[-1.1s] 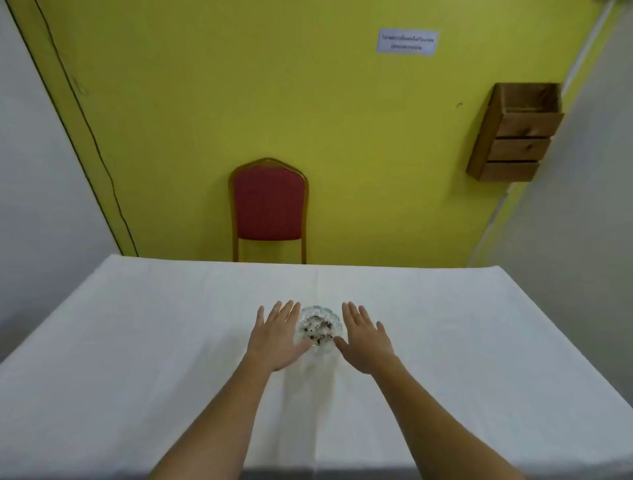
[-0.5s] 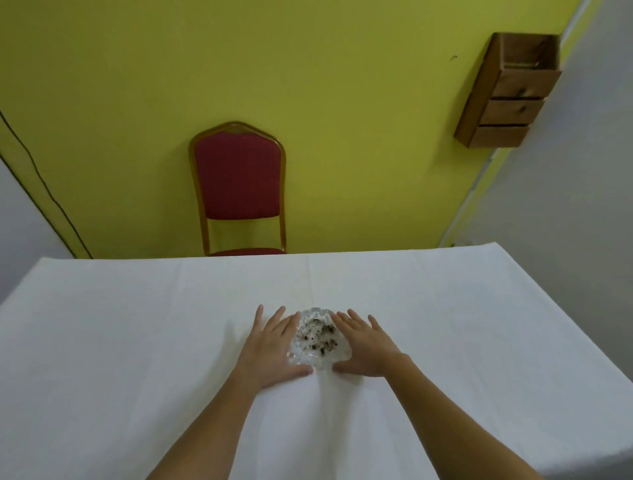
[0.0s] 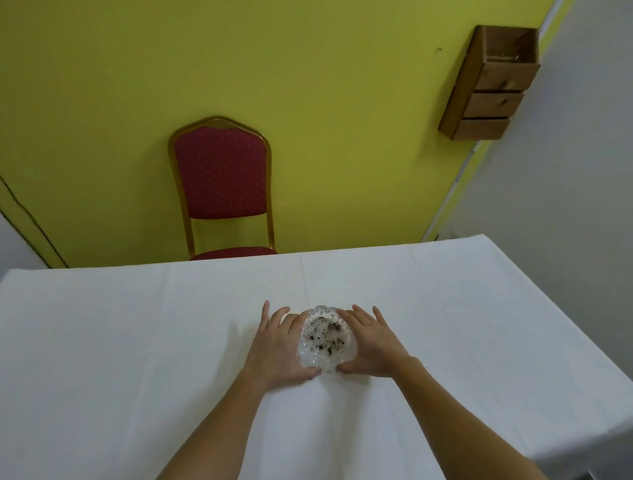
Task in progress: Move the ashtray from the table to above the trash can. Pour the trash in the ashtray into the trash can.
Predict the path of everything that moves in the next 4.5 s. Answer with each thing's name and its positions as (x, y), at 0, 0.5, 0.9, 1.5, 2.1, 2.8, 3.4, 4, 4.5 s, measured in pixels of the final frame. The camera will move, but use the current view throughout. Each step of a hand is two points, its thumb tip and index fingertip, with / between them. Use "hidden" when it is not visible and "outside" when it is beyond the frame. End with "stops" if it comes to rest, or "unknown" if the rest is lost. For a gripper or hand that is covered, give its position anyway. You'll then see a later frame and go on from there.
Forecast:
clear glass ashtray: (326, 338) (496, 334) outside outside outside outside outside outside outside
left hand: (324, 374)/(307, 318) (477, 370)/(469, 304) outside outside outside outside outside outside outside
right hand: (336, 365)/(338, 305) (495, 369)/(517, 307) outside outside outside outside outside outside outside

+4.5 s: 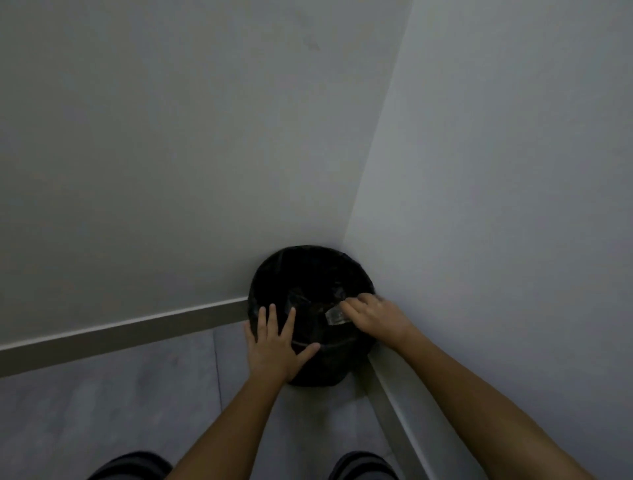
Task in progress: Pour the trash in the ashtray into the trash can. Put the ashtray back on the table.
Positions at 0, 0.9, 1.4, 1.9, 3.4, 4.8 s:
clear glass ashtray: (339, 315) (344, 324) (337, 324) (339, 289) hidden hidden
right hand: (356, 308)/(349, 303) (357, 303)/(354, 307) (358, 312)/(353, 311) (355, 284)/(355, 277) unknown

